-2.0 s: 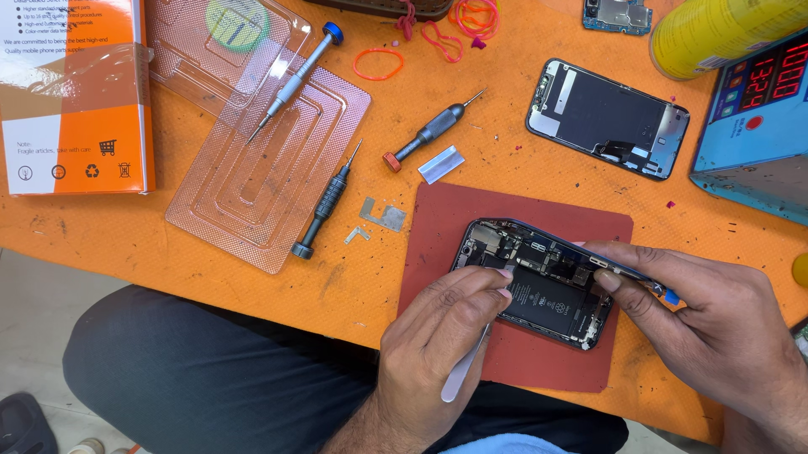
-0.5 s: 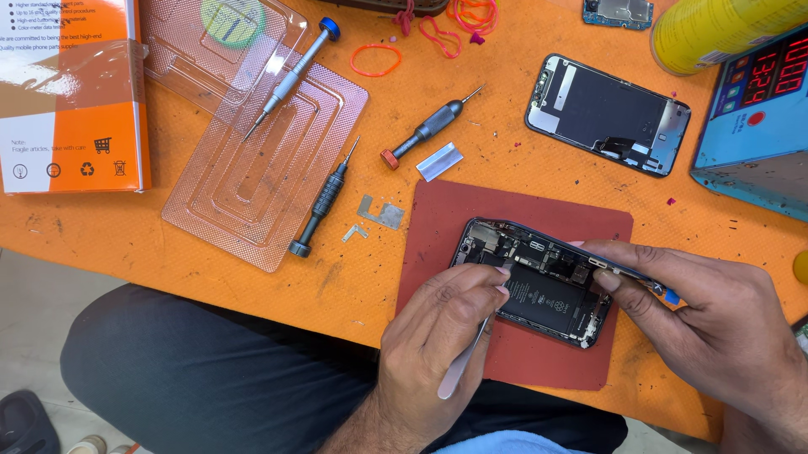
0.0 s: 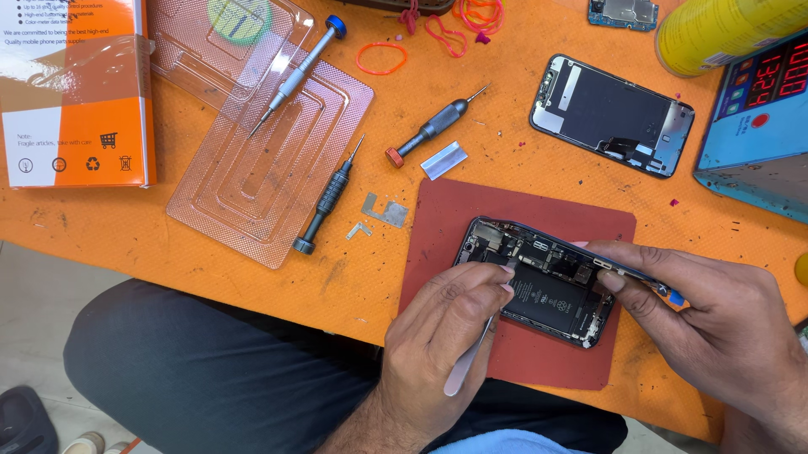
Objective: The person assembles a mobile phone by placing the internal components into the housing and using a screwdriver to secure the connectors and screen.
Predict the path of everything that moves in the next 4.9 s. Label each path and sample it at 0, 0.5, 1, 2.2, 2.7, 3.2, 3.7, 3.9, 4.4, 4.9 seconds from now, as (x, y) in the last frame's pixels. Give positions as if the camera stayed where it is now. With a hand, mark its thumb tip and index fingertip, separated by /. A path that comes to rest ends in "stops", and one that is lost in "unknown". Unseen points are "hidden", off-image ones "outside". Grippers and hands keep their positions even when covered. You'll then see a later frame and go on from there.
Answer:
metal tweezers: (475, 343) (483, 344) (477, 345) (487, 374) (484, 384) (488, 383) (484, 336) (465, 331) (398, 308) (388, 291)
phone with blue-edged screen: (577, 257) (579, 256) (578, 256) (580, 260) (578, 258) (579, 256) (580, 268) (560, 274) (544, 289) (533, 292)
left hand: (499, 305)/(502, 293) (507, 299)/(504, 291) (507, 308)/(494, 301) (509, 310)/(513, 298) (510, 316)/(512, 303) (511, 317)/(513, 301) (494, 329)/(484, 331) (463, 357)/(451, 360) (407, 337)/(398, 340) (398, 323)/(392, 317)
right hand: (611, 290)/(596, 249) (610, 288)/(601, 248) (611, 289)/(601, 247) (611, 286)/(603, 251) (607, 284)/(602, 251) (607, 280)/(606, 249) (605, 296)/(589, 251) (599, 310)/(581, 255) (553, 336)/(571, 264) (542, 337)/(566, 268)

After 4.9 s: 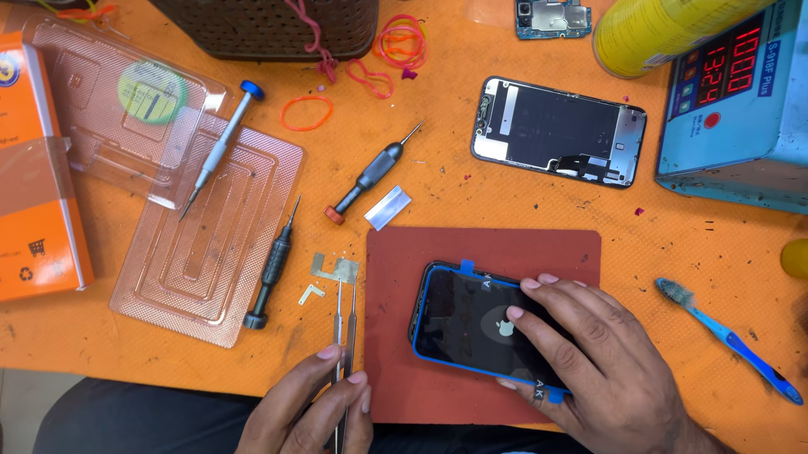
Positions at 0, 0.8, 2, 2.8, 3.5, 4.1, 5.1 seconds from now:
metal tweezers: (345, 353) (364, 310) (368, 301) stops
left hand: (362, 384)/(349, 385) (376, 365)/(371, 339) (404, 400)/(402, 397) (404, 391)/(412, 399) (409, 369)/(395, 359) (408, 366)/(397, 359) (403, 356)/(399, 332)
right hand: (507, 382)/(515, 310) (493, 377)/(515, 310) (499, 409)/(543, 326) (545, 390)/(592, 332) (559, 400)/(595, 333) (552, 386)/(590, 317) (543, 386)/(577, 308)

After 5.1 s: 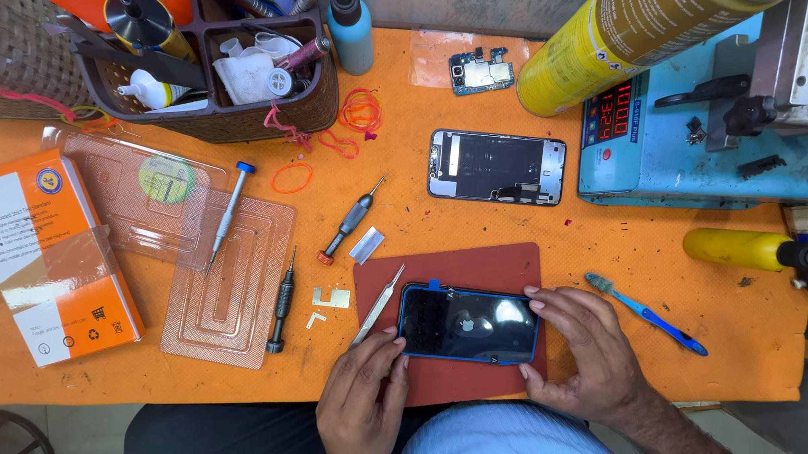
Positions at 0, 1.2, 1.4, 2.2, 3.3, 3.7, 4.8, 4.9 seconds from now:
left hand: (403, 357)/(396, 339) (403, 354)/(395, 339) (405, 353)/(398, 340) (404, 353)/(397, 340) (395, 348)/(390, 337) (384, 339)/(380, 329) (399, 344)/(394, 334) (398, 345)/(395, 337)

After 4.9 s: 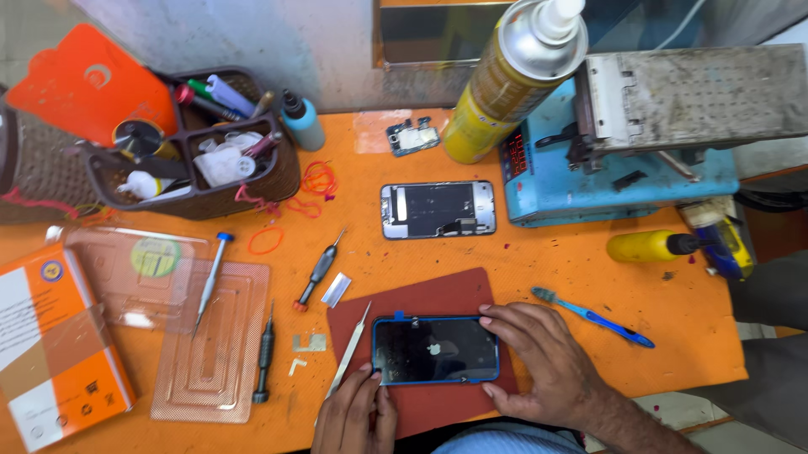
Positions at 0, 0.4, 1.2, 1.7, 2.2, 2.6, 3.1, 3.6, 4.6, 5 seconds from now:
metal tweezers: (348, 352) (348, 352) (348, 352) (348, 352) (356, 353) (346, 361) (281, 359) (238, 323) (230, 331) (230, 331)
left hand: (379, 386)/(374, 377) (382, 380)/(375, 371) (385, 387)/(376, 376) (388, 407)/(378, 382) (379, 422)/(363, 362) (348, 391)/(326, 367) (288, 387)/(270, 373) (237, 351)/(232, 343) (390, 410)/(379, 314) (336, 399)/(308, 318)
right hand: (489, 386)/(488, 318) (464, 390)/(472, 310) (442, 402)/(442, 322) (444, 372)/(434, 285) (449, 380)/(440, 301) (445, 376)/(434, 296) (449, 372)/(439, 295) (452, 379)/(439, 303) (450, 391)/(421, 331) (449, 385)/(423, 321)

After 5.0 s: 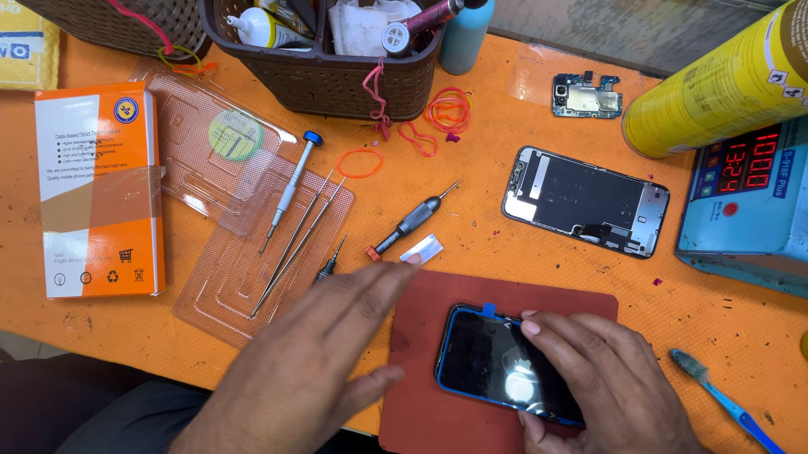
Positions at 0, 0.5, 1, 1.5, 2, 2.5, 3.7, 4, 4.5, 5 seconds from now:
phone with blue-edged screen: (511, 366) (515, 364) (514, 362) (513, 361) (515, 362) (516, 364) (533, 367) (542, 363) (554, 352) (552, 350)
notched metal shield plate: (373, 300) (373, 300) (374, 305) (368, 312) (415, 311) (436, 305) stops
left hand: (394, 377)/(401, 265) (350, 313)/(337, 280) (352, 311)/(350, 289) (340, 314)/(340, 303) (392, 314)/(390, 300) (454, 377)/(446, 306) (471, 414)/(480, 313) (485, 403)/(478, 305) (502, 379)/(474, 297) (395, 306)/(376, 266)
right hand: (524, 411)/(534, 324) (528, 409)/(534, 319) (526, 415)/(536, 318) (526, 417)/(536, 318) (526, 415)/(536, 317) (528, 412)/(536, 319) (549, 426)/(553, 323) (575, 439)/(556, 326) (597, 383)/(563, 328) (593, 383)/(565, 330)

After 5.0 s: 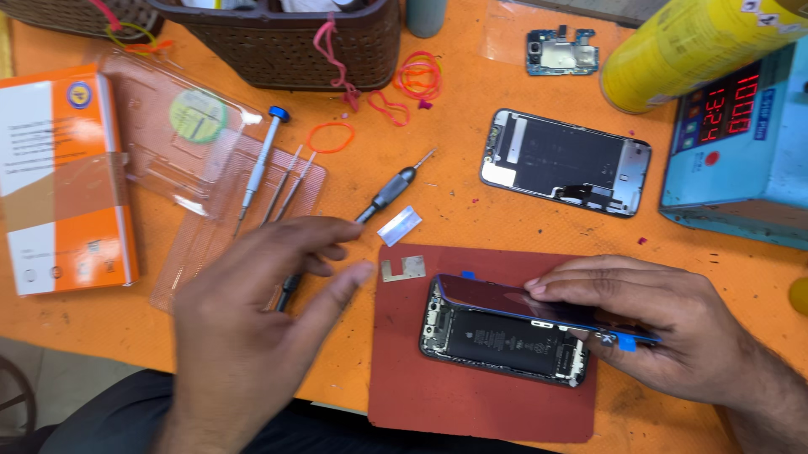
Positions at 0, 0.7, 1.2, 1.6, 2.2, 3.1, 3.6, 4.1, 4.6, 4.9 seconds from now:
phone with blue-edged screen: (537, 310) (533, 308) (535, 308) (536, 306) (535, 303) (525, 325) (520, 331) (540, 313) (532, 298) (532, 296)
notched metal shield plate: (404, 269) (404, 269) (404, 269) (407, 265) (407, 265) (414, 253) (421, 247) (413, 238) hidden hidden
left hand: (363, 271)/(341, 231) (314, 311)/(303, 305) (352, 284)/(345, 261) (404, 293)/(394, 258) (397, 285)/(391, 276) (388, 294)/(397, 263) (384, 295)/(397, 258) (372, 269)/(369, 250) (476, 333)/(488, 320) (484, 326)/(490, 307)
right hand: (576, 339)/(546, 288) (581, 335)/(550, 289) (579, 333)/(548, 288) (579, 334)/(549, 289) (575, 328)/(548, 287) (569, 367)/(539, 300) (574, 362)/(534, 300) (586, 348)/(556, 287) (565, 325)/(546, 281) (566, 324)/(547, 280)

